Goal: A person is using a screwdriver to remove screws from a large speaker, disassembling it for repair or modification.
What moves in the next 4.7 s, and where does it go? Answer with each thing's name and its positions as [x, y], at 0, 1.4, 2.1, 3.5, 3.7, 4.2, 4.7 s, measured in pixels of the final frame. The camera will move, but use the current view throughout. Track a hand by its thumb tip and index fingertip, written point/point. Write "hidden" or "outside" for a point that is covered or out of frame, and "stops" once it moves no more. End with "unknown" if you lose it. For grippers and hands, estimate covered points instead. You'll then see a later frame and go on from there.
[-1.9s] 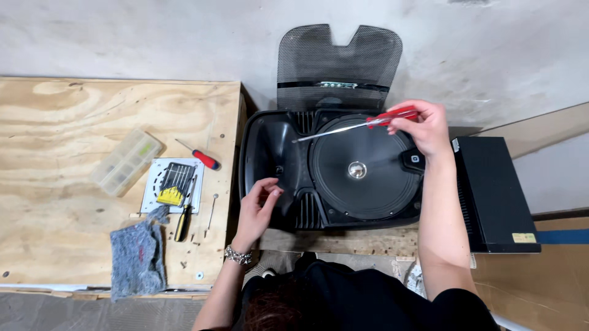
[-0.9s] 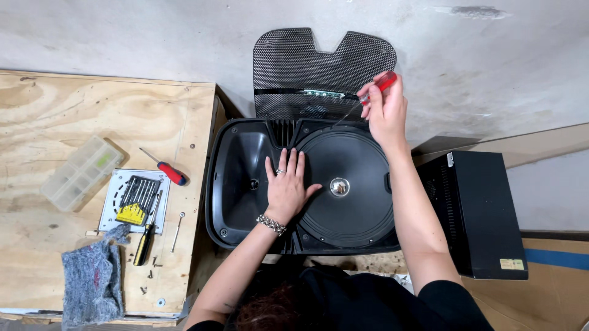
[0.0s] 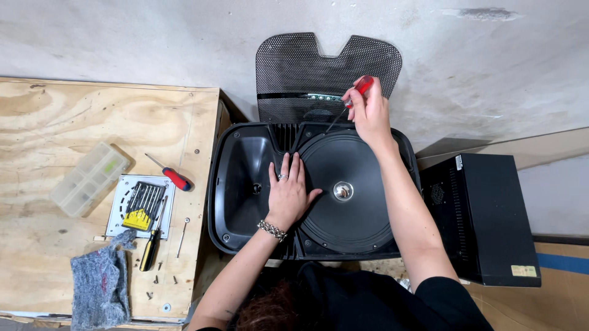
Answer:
long screwdriver with translucent red handle: [351, 100] [342, 102] [339, 104] [336, 102] [338, 97] [338, 105] [343, 106]
right hand: [356, 88]/[355, 85] [335, 104]/[336, 95] [334, 105]/[336, 96] [332, 94]/[325, 79] [332, 85]/[331, 64] [333, 99]/[331, 77] [341, 89]/[346, 71]

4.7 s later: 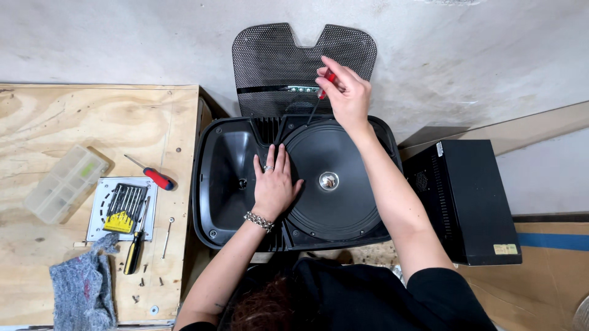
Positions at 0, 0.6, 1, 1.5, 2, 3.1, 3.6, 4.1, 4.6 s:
right hand: [319, 78]/[323, 59] [317, 75]/[322, 51] [320, 74]/[330, 56] [307, 77]/[314, 62] [318, 68]/[317, 57] [304, 86]/[302, 69] [305, 79]/[308, 61] [305, 73]/[304, 57] [309, 74]/[312, 56]

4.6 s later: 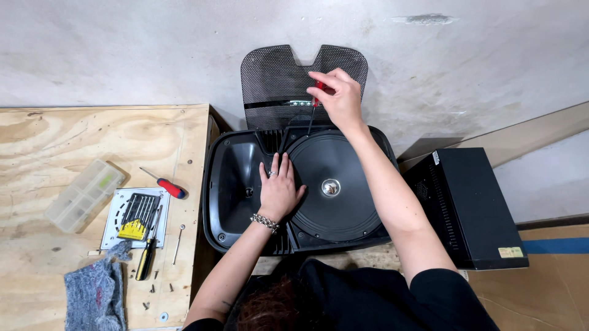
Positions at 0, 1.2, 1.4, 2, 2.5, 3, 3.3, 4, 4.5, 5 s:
right hand: [309, 88]/[311, 72] [302, 89]/[301, 74] [300, 92]/[300, 75] [302, 91]/[303, 72] [312, 87]/[312, 69] [304, 99]/[301, 81] [305, 90]/[310, 73] [309, 90]/[313, 75] [303, 96]/[302, 81] [303, 99]/[301, 87]

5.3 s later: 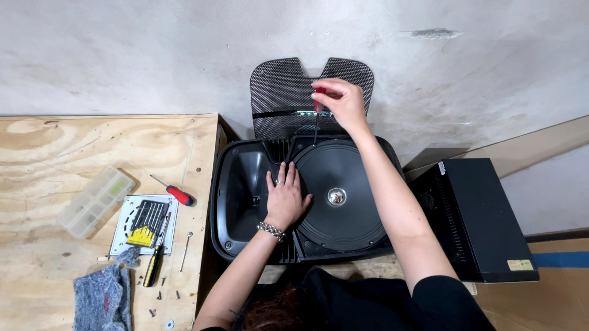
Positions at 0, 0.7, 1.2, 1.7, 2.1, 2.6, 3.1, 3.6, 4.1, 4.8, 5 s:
right hand: [311, 96]/[312, 85] [313, 104]/[314, 90] [314, 106]/[314, 95] [320, 96]/[323, 84] [314, 113]/[313, 98] [317, 96]/[320, 82] [320, 94]/[325, 81] [316, 99]/[319, 84] [313, 99]/[319, 85] [315, 94]/[317, 82] [312, 106]/[313, 94]

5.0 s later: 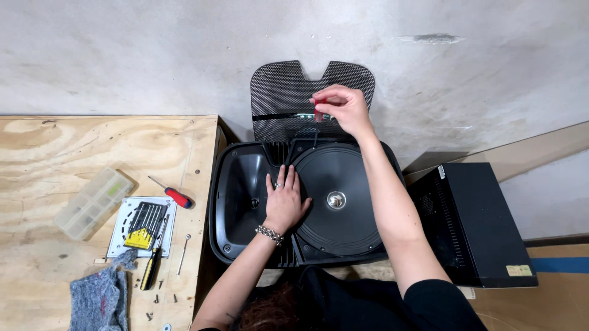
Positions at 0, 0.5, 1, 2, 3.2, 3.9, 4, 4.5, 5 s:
right hand: [312, 108]/[313, 97] [323, 97]/[330, 86] [313, 105]/[310, 90] [313, 99]/[317, 88] [308, 116]/[306, 106] [319, 100]/[327, 85] [313, 103]/[316, 89] [308, 106]/[317, 88] [306, 106]/[312, 88]

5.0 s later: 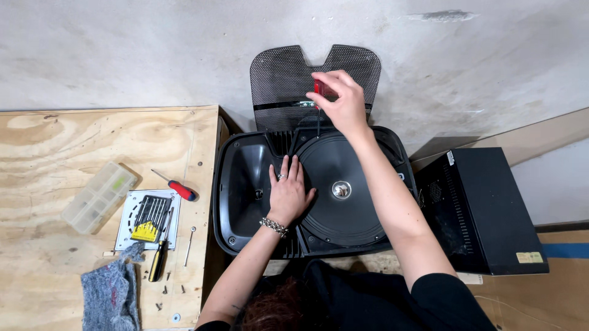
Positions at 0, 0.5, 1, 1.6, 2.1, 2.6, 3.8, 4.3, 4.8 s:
left hand: [315, 191]/[299, 164] [314, 192]/[299, 165] [314, 192]/[299, 165] [318, 187]/[304, 159] [329, 99]/[329, 68] [325, 100]/[335, 76] [337, 106]/[337, 87] [332, 93]/[345, 75] [337, 89]/[346, 70]
right hand: [308, 93]/[314, 73] [313, 99]/[315, 78] [318, 92]/[330, 63] [314, 104]/[314, 89] [319, 102]/[317, 98] [321, 171]/[330, 137] [321, 183]/[329, 139] stops

